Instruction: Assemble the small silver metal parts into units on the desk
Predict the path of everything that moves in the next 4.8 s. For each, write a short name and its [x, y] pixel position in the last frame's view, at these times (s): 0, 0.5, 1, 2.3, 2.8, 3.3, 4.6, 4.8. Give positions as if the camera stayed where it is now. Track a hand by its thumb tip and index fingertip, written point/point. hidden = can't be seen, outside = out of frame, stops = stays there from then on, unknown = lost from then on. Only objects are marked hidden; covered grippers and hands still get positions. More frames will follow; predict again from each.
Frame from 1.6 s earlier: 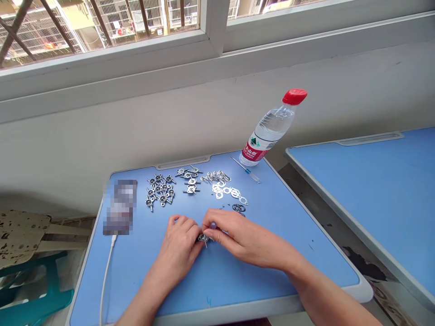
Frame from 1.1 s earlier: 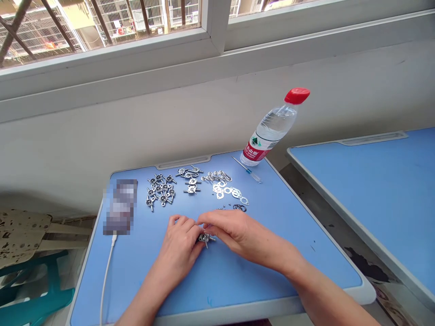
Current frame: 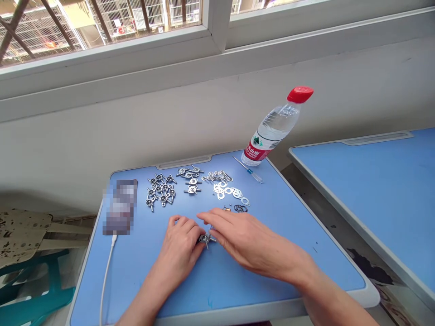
thin metal hex key: [207, 228] [207, 229] [208, 229] [208, 231] [209, 233] [202, 213] hidden hidden
left hand: [199, 239]/[205, 240] [200, 238]/[205, 241] [200, 237]/[204, 242] [200, 238]/[204, 241] [202, 240]/[202, 238] [195, 243]/[195, 244] [200, 234]/[206, 234] [199, 235]/[204, 233]
right hand: [215, 228]/[199, 226] [217, 229]/[200, 233] [209, 229]/[199, 227] [207, 231]/[207, 235] [211, 235]/[215, 238] [210, 207]/[200, 207] [226, 198]/[217, 200] [225, 202]/[215, 202]

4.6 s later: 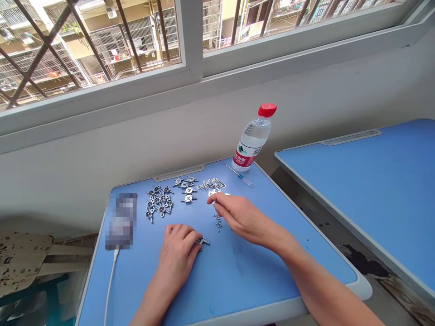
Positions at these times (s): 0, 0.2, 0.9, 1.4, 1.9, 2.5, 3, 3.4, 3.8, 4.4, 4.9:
left hand: [198, 241]/[203, 241] [197, 242]/[202, 240] [194, 241]/[200, 240] [190, 239]/[196, 238] [194, 243]/[200, 232] [192, 244]/[197, 223] [190, 243]/[196, 222] [192, 243]/[197, 222] [194, 241]/[200, 239] stops
right hand: [217, 204]/[210, 207] [216, 208]/[209, 209] [225, 224]/[223, 231] [223, 225]/[226, 236] [210, 232]/[210, 239] [216, 235]/[211, 246] [214, 237]/[208, 248] [204, 234]/[198, 235] [200, 224]/[195, 235] stops

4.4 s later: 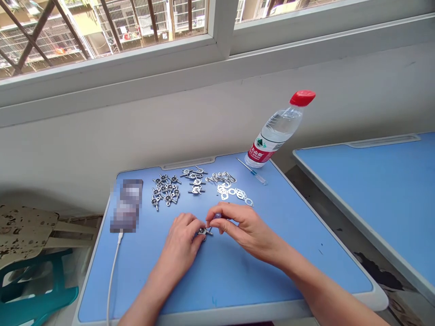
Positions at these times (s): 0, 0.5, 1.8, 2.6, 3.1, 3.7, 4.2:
right hand: [212, 217]/[208, 227] [209, 218]/[205, 226] [212, 223]/[192, 224] [215, 222]/[196, 224] [210, 223]/[197, 224] [210, 224]/[193, 220] [209, 215]/[202, 216]

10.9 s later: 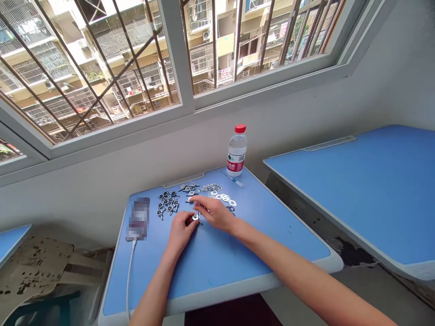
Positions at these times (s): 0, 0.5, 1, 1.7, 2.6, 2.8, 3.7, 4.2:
right hand: [195, 206]/[189, 203] [198, 206]/[188, 204] [197, 206]/[188, 203] [195, 206]/[188, 203] [202, 192]/[201, 191] [202, 192]/[201, 191] [199, 203]/[196, 206] [199, 205]/[197, 209]

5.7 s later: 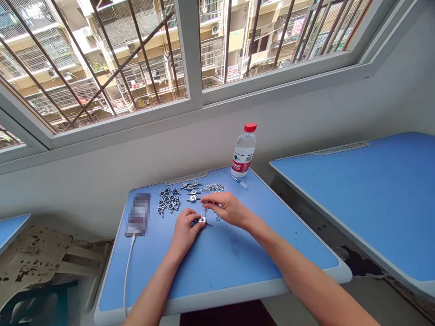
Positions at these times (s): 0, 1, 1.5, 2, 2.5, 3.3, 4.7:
right hand: [204, 203]/[201, 209] [204, 206]/[196, 207] [202, 205]/[203, 208] [200, 205]/[198, 208] [197, 209]/[191, 212] [198, 204]/[196, 208] [201, 202]/[200, 207]

